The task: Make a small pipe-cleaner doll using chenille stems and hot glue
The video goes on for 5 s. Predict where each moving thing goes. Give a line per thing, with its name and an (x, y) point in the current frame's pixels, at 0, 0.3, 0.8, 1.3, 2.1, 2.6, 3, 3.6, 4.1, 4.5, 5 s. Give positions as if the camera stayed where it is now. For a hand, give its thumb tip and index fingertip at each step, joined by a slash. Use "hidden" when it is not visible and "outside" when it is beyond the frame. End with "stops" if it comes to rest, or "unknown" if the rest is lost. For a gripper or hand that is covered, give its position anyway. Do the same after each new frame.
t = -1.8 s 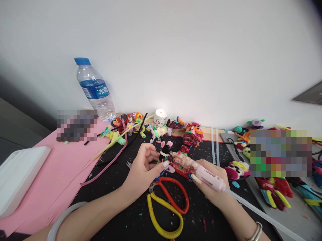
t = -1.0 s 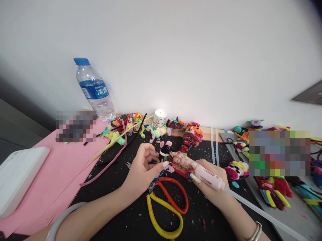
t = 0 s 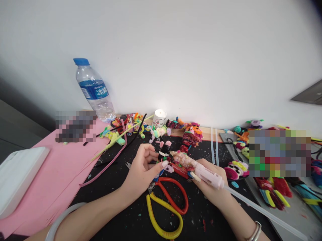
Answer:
pink hot glue gun: (200, 171) (198, 171) (198, 169) (216, 143) (207, 146) (209, 153) stops
multicolored pipe-cleaner doll with black hair and pink accents: (164, 159) (163, 159) (164, 159) (156, 158) (140, 143) (143, 144) (144, 146) (162, 156) (162, 160) (163, 160) (168, 163)
short pink pipe-cleaner piece: hidden hidden hidden hidden (150, 158) (149, 158) (163, 155) (174, 156) (176, 157) (174, 161) (177, 166)
left hand: (163, 162)/(155, 154) (163, 162)/(155, 153) (163, 162)/(155, 154) (157, 150)/(149, 146) (138, 138)/(134, 136) (140, 138)/(135, 134) (143, 140)/(137, 135) (162, 157)/(154, 147) (163, 158)/(156, 148) (163, 158)/(154, 145) (164, 168)/(159, 153)
right hand: (188, 171)/(192, 173) (188, 173)/(191, 174) (187, 170)/(192, 172) (209, 151)/(216, 141) (201, 153)/(202, 162) (154, 156)/(151, 156) (168, 157)/(162, 155) (181, 160)/(178, 160) (182, 162)/(178, 157) (181, 163)/(174, 160) (183, 167)/(181, 172)

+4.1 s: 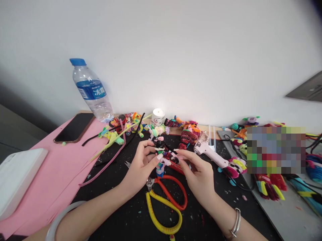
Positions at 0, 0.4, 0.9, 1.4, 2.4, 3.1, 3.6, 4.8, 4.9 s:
multicolored pipe-cleaner doll with black hair and pink accents: (160, 158) (162, 158) (166, 160) (167, 161) (167, 166) (166, 165) (166, 164) (166, 168) (167, 168)
short pink pipe-cleaner piece: (174, 155) (172, 158) (175, 162) hidden hidden hidden hidden hidden hidden
left hand: (162, 155)/(155, 147) (161, 156)/(153, 143) (163, 166)/(158, 151) (163, 168)/(159, 153) (167, 173)/(167, 160) (167, 171)/(165, 158) (166, 170)/(164, 156) (168, 173)/(168, 160) (168, 173)/(168, 159)
right hand: (181, 159)/(176, 154) (179, 160)/(173, 157) (181, 164)/(179, 169) (182, 165)/(181, 169) (182, 168)/(181, 172) (178, 164)/(180, 169) (178, 166)/(176, 170) (178, 168)/(175, 173) (178, 167)/(174, 172)

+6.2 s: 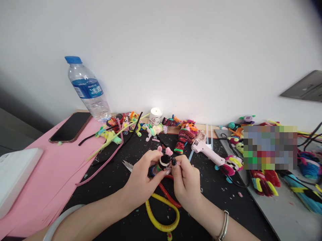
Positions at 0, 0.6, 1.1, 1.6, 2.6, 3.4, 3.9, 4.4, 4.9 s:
left hand: (165, 171)/(164, 157) (164, 169)/(165, 156) (164, 167)/(162, 151) (165, 169)/(164, 153) (162, 167)/(162, 152) (164, 168)/(168, 147) stops

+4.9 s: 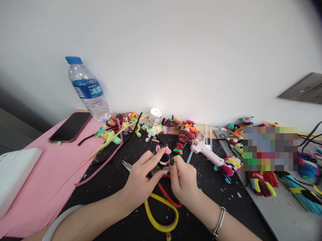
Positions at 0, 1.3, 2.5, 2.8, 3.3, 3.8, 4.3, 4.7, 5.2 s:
multicolored pipe-cleaner doll with black hair and pink accents: (163, 164) (162, 164) (160, 156) (164, 155) (163, 158) (163, 157) stops
left hand: (162, 167)/(167, 147) (162, 166)/(167, 146) (157, 151)/(158, 147) (159, 153)/(159, 148) (147, 147)/(150, 152) (148, 148)/(149, 155) (151, 148)/(149, 158) (150, 150)/(150, 150) (149, 148)/(151, 151)
right hand: (171, 164)/(173, 175) (172, 162)/(172, 172) (168, 170)/(170, 155) (166, 166)/(167, 159) (166, 168)/(166, 158) (167, 165)/(166, 156) (169, 163)/(166, 158) stops

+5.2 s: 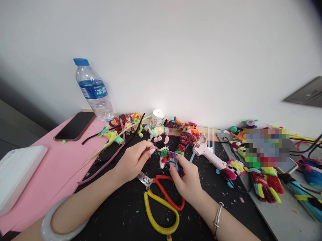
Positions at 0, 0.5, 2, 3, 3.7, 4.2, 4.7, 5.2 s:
multicolored pipe-cleaner doll with black hair and pink accents: (166, 157) (166, 157) (166, 157) (166, 160) (170, 170) (172, 181) (171, 181) (170, 184)
left hand: (151, 149)/(154, 152) (152, 149)/(152, 157) (153, 150)/(152, 157) (155, 151)/(153, 160) (160, 157)/(155, 166) (162, 164)/(158, 174) (164, 169)/(156, 176) (164, 170)/(157, 177)
right hand: (171, 164)/(168, 160) (171, 165)/(168, 161) (171, 165)/(167, 160) (168, 169)/(168, 155) (175, 159)/(169, 162) (171, 170)/(169, 171) (169, 170)/(169, 171) (169, 175)/(172, 175)

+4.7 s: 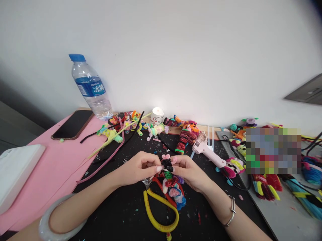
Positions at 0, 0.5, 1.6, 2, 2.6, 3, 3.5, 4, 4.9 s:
left hand: (163, 168)/(156, 175) (163, 169)/(156, 176) (163, 171)/(157, 178) (164, 168)/(159, 176) (151, 145)/(148, 159) (155, 147)/(141, 155) (150, 142)/(146, 153) (141, 135)/(135, 155) (150, 142)/(137, 154)
right hand: (169, 169)/(168, 170) (169, 174)/(172, 174) (168, 177)/(175, 177) (168, 174)/(174, 175) (169, 171)/(172, 173) (169, 171)/(170, 173) (169, 172)/(173, 173) stops

